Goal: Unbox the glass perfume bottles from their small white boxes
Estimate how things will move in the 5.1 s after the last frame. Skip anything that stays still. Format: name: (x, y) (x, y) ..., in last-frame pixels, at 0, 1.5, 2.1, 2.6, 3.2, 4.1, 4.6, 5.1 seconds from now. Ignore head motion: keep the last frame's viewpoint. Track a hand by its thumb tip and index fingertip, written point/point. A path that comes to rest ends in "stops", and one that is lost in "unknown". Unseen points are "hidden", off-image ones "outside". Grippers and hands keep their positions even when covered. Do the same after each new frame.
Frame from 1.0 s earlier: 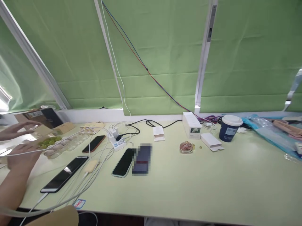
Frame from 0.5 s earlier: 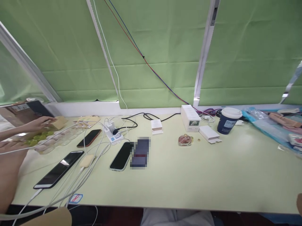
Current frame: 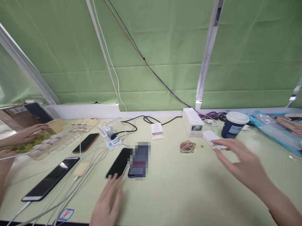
white perfume box with green picture: (195, 128) (195, 128) (195, 128) (195, 128) (196, 125) (207, 133) (175, 157) (175, 164)
empty white box with open flap: (157, 131) (159, 127) (164, 134) (161, 136) (160, 131) stops
left hand: (119, 194)/(120, 181) (165, 138)/(163, 132) (159, 139)/(164, 128) (157, 132)/(163, 131) (195, 129)/(194, 120) (205, 146)/(199, 125) (180, 170)/(181, 146) (174, 173)/(180, 151)

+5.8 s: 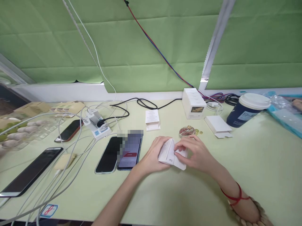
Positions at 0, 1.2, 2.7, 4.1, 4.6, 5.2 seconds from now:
white perfume box with green picture: (169, 153) (166, 151) (164, 137) stops
greenish glass perfume bottle: hidden hidden (182, 156) (168, 163) (168, 160) (192, 142)
small perfume spray cap: hidden hidden (186, 134) (203, 125) stops
left hand: (170, 163)/(171, 141) (173, 156)/(171, 139) (169, 147)/(169, 131) (192, 186)/(198, 182) (171, 165)/(169, 156) (189, 145)/(187, 136)
right hand: (178, 153)/(176, 151) (175, 152)/(181, 155) (191, 134)/(187, 130) (202, 127)/(203, 125) (182, 164)/(182, 153) (213, 128)/(213, 128)

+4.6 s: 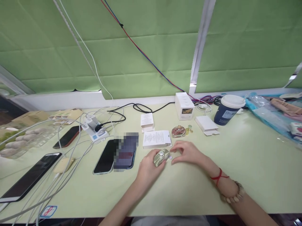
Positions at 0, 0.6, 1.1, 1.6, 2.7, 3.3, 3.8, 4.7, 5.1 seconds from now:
white perfume box with green picture: (156, 139) (156, 139) (156, 139) (156, 139) (138, 113) (149, 115) stops
white perfume box with yellow picture: (186, 110) (186, 110) (186, 110) (186, 110) (186, 110) (186, 110) (186, 106) (160, 138) (164, 149)
white cardboard insert: hidden hidden hidden hidden (222, 107) (210, 118) (207, 119) stops
greenish glass perfume bottle: (161, 157) (181, 140) (181, 141) (179, 136) stops
left hand: (163, 161)/(162, 154) (179, 143)/(177, 135) (180, 144)/(177, 136) (176, 144)/(171, 127) (143, 123)/(148, 109) (142, 118)/(153, 110) (187, 112)/(187, 106) (162, 141)/(159, 135) (166, 155)/(161, 134)
right hand: (173, 159)/(173, 151) (199, 126)/(201, 127) (197, 131)/(197, 128) (193, 134)/(193, 133) (223, 118)/(226, 119) (222, 125)/(218, 123) (231, 125)/(222, 123) (197, 136)/(192, 135) (172, 148)/(163, 139)

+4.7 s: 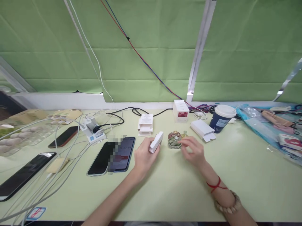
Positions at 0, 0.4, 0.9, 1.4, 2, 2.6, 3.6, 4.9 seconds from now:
white perfume box with yellow picture: (156, 142) (158, 152) (159, 150) (159, 151) (159, 151) (161, 153) (156, 146) (148, 142)
left hand: (158, 144)/(155, 139) (160, 158)/(157, 138) (158, 161)/(158, 141) (161, 158)/(157, 140) (161, 156)/(158, 141) (165, 161)/(162, 143) (155, 154)/(156, 138) (169, 159)/(166, 140)
right hand: (190, 142)/(186, 140) (167, 152)/(159, 142) (168, 153)/(171, 155) (166, 153)/(167, 153) (161, 159)/(168, 161) (172, 160)/(176, 160) (177, 140)/(175, 140) (171, 144)/(171, 140)

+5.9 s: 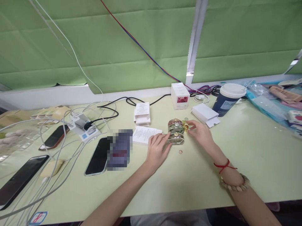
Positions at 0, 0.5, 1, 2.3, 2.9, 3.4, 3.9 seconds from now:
white perfume box with yellow picture: (146, 136) (146, 136) (150, 137) (125, 115) (142, 106) stops
white cardboard insert: hidden hidden (158, 137) (210, 108) (206, 110) (211, 110) (211, 109)
tiny rose-gold bottle collar: (181, 152) (181, 152) hidden (188, 132) stops
left hand: (170, 144)/(170, 134) (172, 141)/(171, 131) (155, 151)/(151, 128) (142, 125)/(131, 110) (131, 115)/(140, 106) (156, 105)/(160, 97) (180, 104)/(182, 97)
right hand: (189, 131)/(187, 124) (182, 157)/(179, 151) (195, 141)/(194, 140) (217, 112)/(218, 112) (213, 116)/(216, 116) stops

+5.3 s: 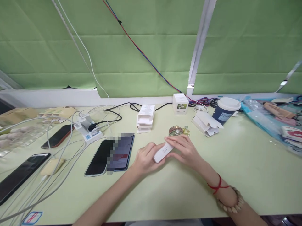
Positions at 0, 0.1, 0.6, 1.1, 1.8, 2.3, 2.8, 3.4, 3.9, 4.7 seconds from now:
white perfume box with red picture: (163, 152) (161, 152) (160, 155) (158, 153) (160, 151) (160, 149) (160, 155) (157, 149) (158, 160) (148, 147)
white cardboard insert: hidden hidden hidden hidden (167, 150) (168, 146) (168, 161) (169, 150) (180, 159) (191, 164)
left hand: (164, 155)/(163, 145) (163, 158)/(160, 144) (160, 166)/(161, 141) (161, 158)/(158, 143) (159, 154)/(158, 143) (160, 153)/(155, 140) (158, 159)/(159, 146) (162, 155)/(158, 138) (161, 173)/(161, 148) (180, 177)/(185, 156)
right hand: (167, 155)/(167, 141) (169, 152)/(168, 144) (170, 164)/(172, 159) (163, 157)/(167, 152) (165, 158)/(169, 155) (168, 156)/(163, 156) (172, 158)/(174, 162) (169, 153)/(167, 146) (183, 157)/(180, 153) (199, 164)/(197, 157)

